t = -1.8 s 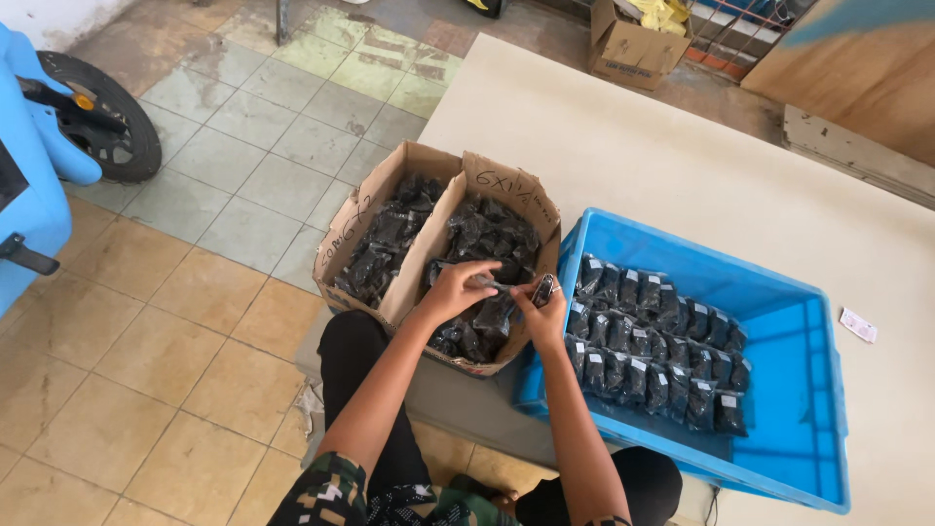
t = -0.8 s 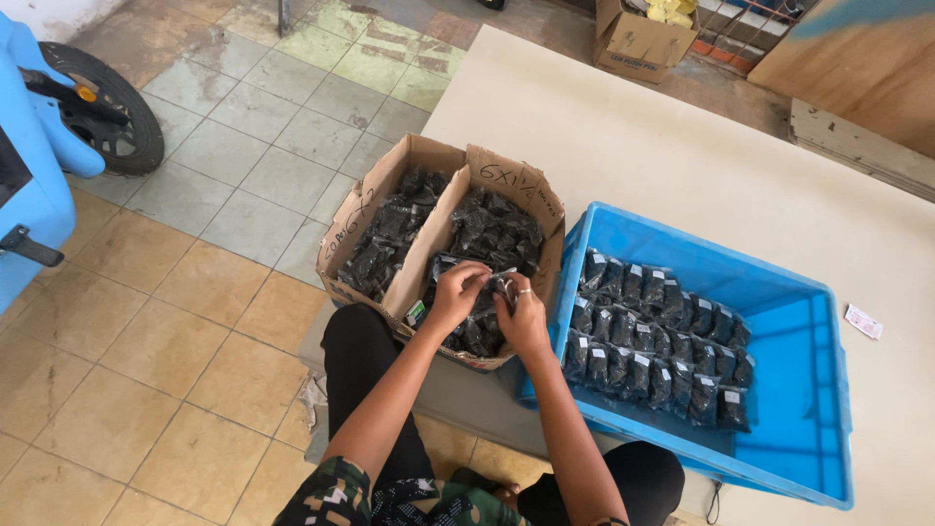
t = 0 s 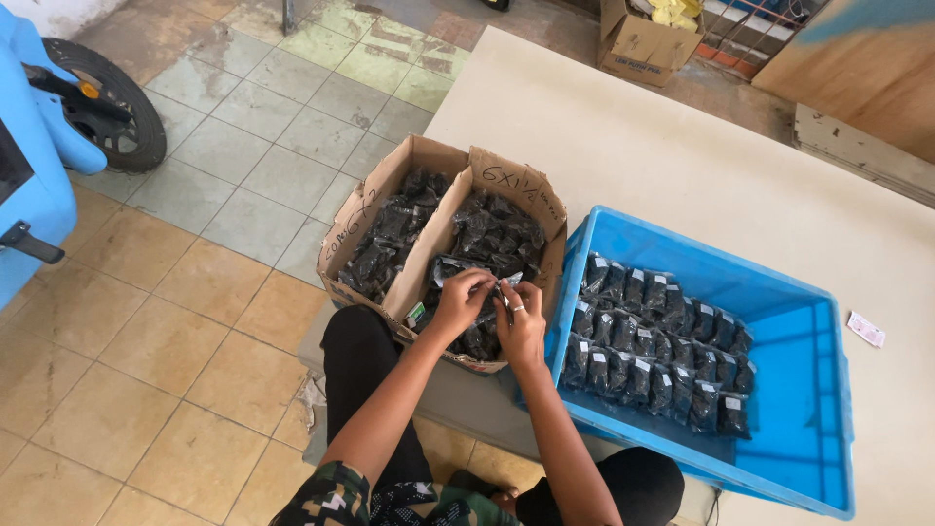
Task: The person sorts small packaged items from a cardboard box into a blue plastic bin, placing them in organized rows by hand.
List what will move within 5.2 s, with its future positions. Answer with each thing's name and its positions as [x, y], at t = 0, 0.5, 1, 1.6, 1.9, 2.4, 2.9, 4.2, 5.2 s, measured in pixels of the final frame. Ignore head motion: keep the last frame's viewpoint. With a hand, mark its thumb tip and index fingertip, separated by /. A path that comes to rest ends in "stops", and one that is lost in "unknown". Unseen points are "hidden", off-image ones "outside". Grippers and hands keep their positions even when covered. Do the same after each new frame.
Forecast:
small metal stapler: [505, 300] [507, 294] [503, 296] [502, 290] [504, 291] [508, 294] [510, 297] [506, 294] [483, 343]
left hand: [493, 280]/[498, 282] [498, 281]/[501, 286] [493, 281]/[495, 287] [491, 279]/[493, 287] [493, 280]/[493, 287] [495, 282]/[493, 289] [495, 283]/[493, 289] [472, 284]/[476, 282] [502, 271]/[513, 266]
right hand: [498, 301]/[503, 283] [499, 298]/[506, 283] [497, 301]/[502, 285] [495, 297]/[507, 273] [498, 295]/[523, 272] [500, 299]/[522, 281] [504, 301]/[523, 286] [503, 303]/[509, 280] [506, 284]/[510, 277]

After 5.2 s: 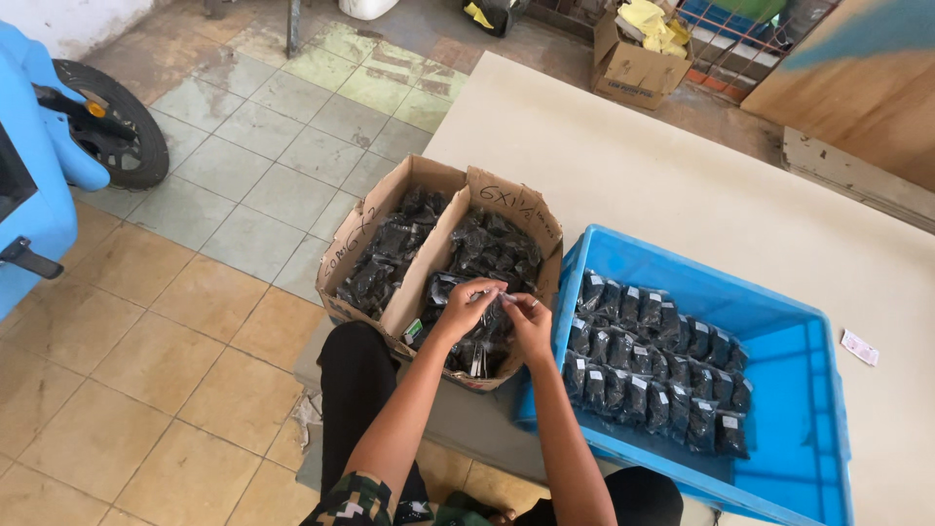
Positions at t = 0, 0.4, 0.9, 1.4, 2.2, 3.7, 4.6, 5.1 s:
small clear packet of black screws: [494, 316] [494, 304] [499, 296] [493, 304] [485, 300] [437, 303] [443, 307] [445, 309]
left hand: [497, 287]/[508, 282] [499, 282]/[503, 278] [512, 323]/[503, 292] [502, 324]/[498, 291] [489, 313]/[471, 296] [452, 312]/[432, 288] [456, 317]/[438, 293] [458, 318]/[441, 295]
right hand: [502, 300]/[505, 293] [514, 286]/[513, 284] [522, 285]/[518, 282] [507, 311]/[507, 297] [489, 301]/[500, 305] [483, 313]/[476, 300] [486, 309]/[485, 305] [489, 306]/[491, 302]

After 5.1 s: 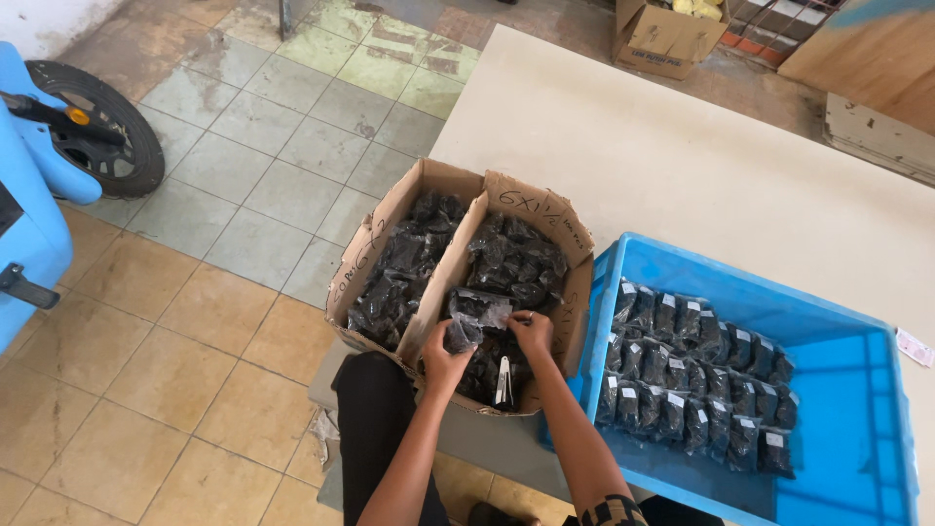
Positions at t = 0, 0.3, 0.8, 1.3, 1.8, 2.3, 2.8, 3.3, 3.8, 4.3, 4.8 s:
small clear packet of black screws: [462, 336] [467, 334] [494, 344] [515, 355] [517, 358] [513, 362] [514, 361] [512, 345] [513, 335] [527, 379] [509, 369]
small white paper label: [523, 320] [513, 312] [526, 343] [527, 355] [524, 357] [516, 362] [513, 367] [509, 349] [515, 343] [529, 374] [510, 364]
left hand: [476, 346]/[456, 320] [479, 343]/[461, 317] [503, 353]/[485, 330] [525, 364]/[503, 342] [528, 367]/[503, 345] [521, 372]/[502, 349] [519, 377]/[503, 355] [514, 356]/[501, 338] [529, 351]/[501, 326] [524, 351]/[528, 346] [515, 334]/[508, 333]
right hand: [508, 322]/[510, 317] [515, 315]/[518, 315] [531, 348]/[535, 338] [536, 362]/[533, 352] [538, 352]/[538, 357] [519, 371]/[520, 360] [515, 375]/[517, 363] [509, 360]/[520, 347] [531, 346]/[532, 336] [540, 358]/[535, 354] [532, 364]/[524, 347]

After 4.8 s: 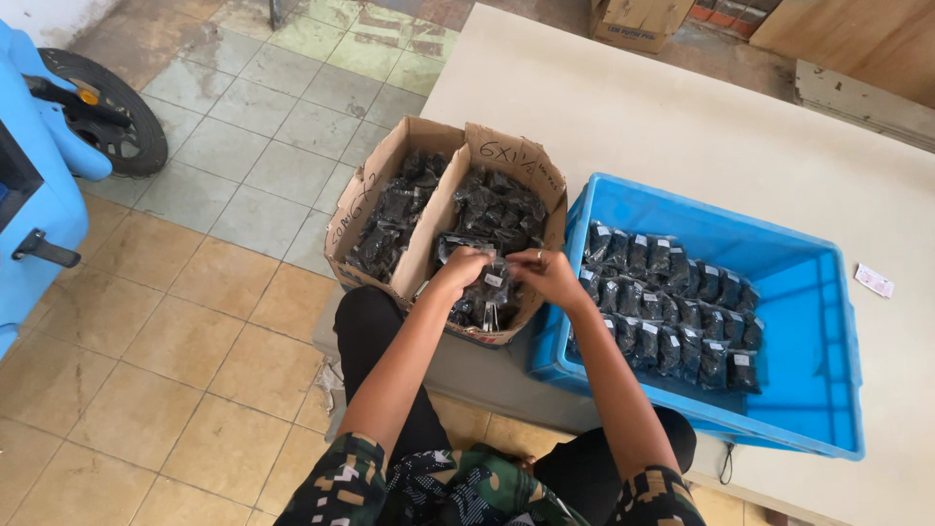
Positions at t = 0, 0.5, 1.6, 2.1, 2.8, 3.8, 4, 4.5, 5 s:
small clear packet of black screws: [494, 283] [498, 281] [496, 290] [496, 282] [497, 268] [481, 269] [481, 269] [509, 278] [508, 285]
small metal stapler: [489, 317] [489, 317] [489, 317] [489, 317] [489, 317] [496, 298] [504, 284] [547, 250] [542, 255]
small white paper label: [494, 279] [498, 275] [496, 284] [493, 272] hidden [487, 257] [486, 257] hidden hidden
left hand: [498, 255]/[493, 259] [496, 249]/[493, 238] [499, 254]/[492, 278] [501, 262]/[503, 255] [498, 255]/[498, 254] [483, 252]/[482, 255] [481, 254]/[480, 257] [505, 262]/[504, 265] [514, 261]/[509, 266]
right hand: [512, 270]/[505, 257] [513, 263]/[513, 270] [505, 271]/[503, 270] [508, 258]/[506, 256] [500, 247]/[501, 250] [477, 317]/[498, 291] [492, 290]/[505, 280] [574, 234]/[551, 236] [577, 244]/[546, 248]

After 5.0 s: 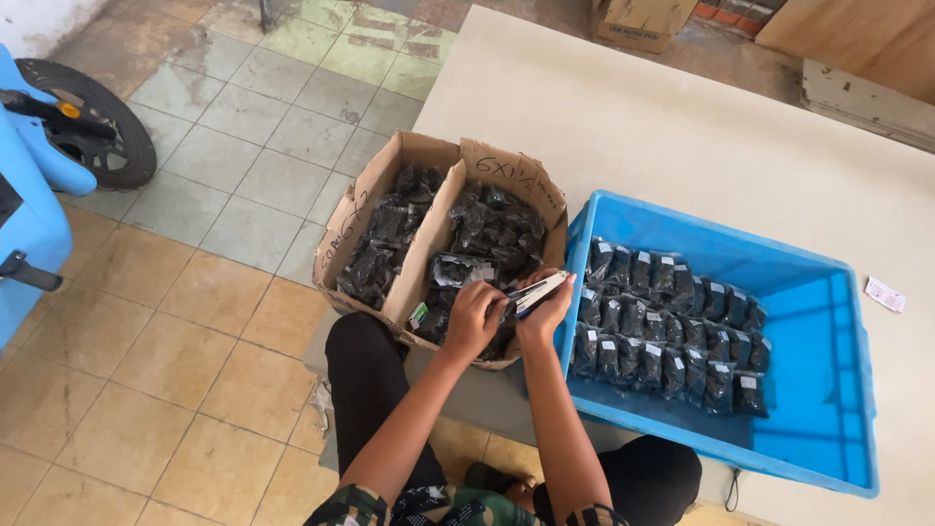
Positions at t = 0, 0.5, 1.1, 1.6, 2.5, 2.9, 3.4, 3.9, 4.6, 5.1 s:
small clear packet of black screws: [504, 321] [509, 328] [497, 308] [501, 298] [506, 321] [494, 319] [493, 321] [499, 324] stops
small metal stapler: [539, 292] [544, 299] [537, 287] [552, 283] [549, 309] [529, 319] [518, 318] [538, 313] [525, 306] [533, 290]
small white paper label: hidden hidden [494, 301] [508, 295] [509, 316] [497, 317] [499, 318] [506, 320] hidden hidden
left hand: [509, 297]/[505, 303] [514, 308]/[511, 315] [501, 283]/[500, 287] [477, 288]/[500, 266] [496, 310]/[493, 310] [488, 292]/[488, 298] [488, 293]/[488, 302] [493, 303]/[498, 305] [501, 309]/[501, 308] [505, 296]/[505, 299]
right hand: [576, 276]/[544, 280] [585, 286]/[552, 293] [499, 291]/[524, 289] [514, 281]/[539, 282] [519, 300]/[538, 303] [506, 306]/[522, 309] [498, 311]/[507, 310] [509, 303]/[523, 310] [567, 280]/[540, 290] [575, 267]/[538, 281]

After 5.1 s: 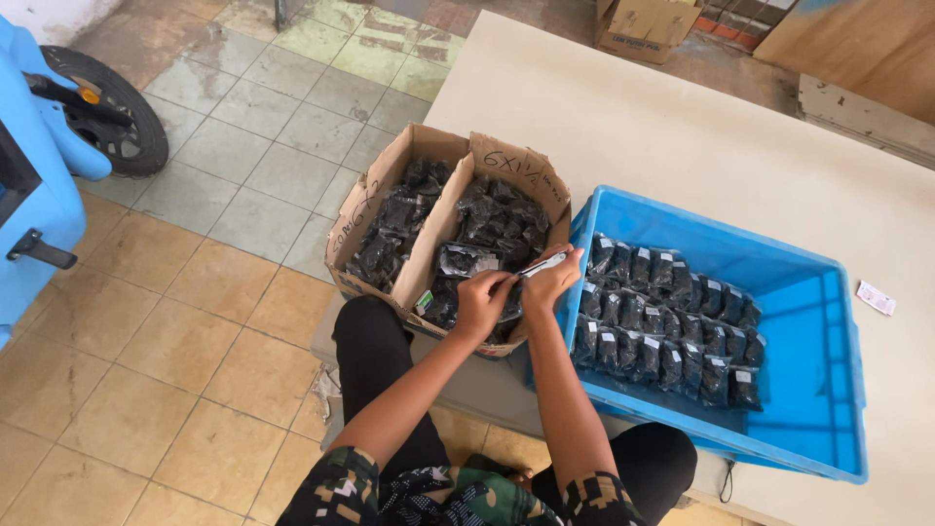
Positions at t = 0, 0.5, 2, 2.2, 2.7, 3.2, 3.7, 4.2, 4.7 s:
small clear packet of black screws: [510, 300] [511, 289] [511, 262] [508, 259] [510, 257] [487, 253] [511, 259] [500, 257] [506, 243]
small metal stapler: [544, 264] [551, 258] [476, 337] [476, 337] [476, 337] [476, 337] [476, 337] [476, 337] hidden
small white paper label: hidden hidden [509, 255] hidden hidden hidden hidden [500, 246] [507, 232]
left hand: [515, 274]/[514, 277] [511, 266]/[509, 267] [505, 272]/[494, 258] [504, 258]/[505, 257] [504, 263]/[494, 245] [505, 261]/[492, 246] [503, 252]/[488, 239] [505, 265]/[501, 259] [512, 245]/[505, 238]
right hand: [582, 249]/[546, 262] [598, 245]/[561, 248] [504, 284]/[523, 259] [506, 277]/[522, 255] [497, 280]/[523, 254] [494, 285]/[509, 257] [487, 281]/[522, 250] [502, 279]/[519, 254] [494, 277]/[523, 242]

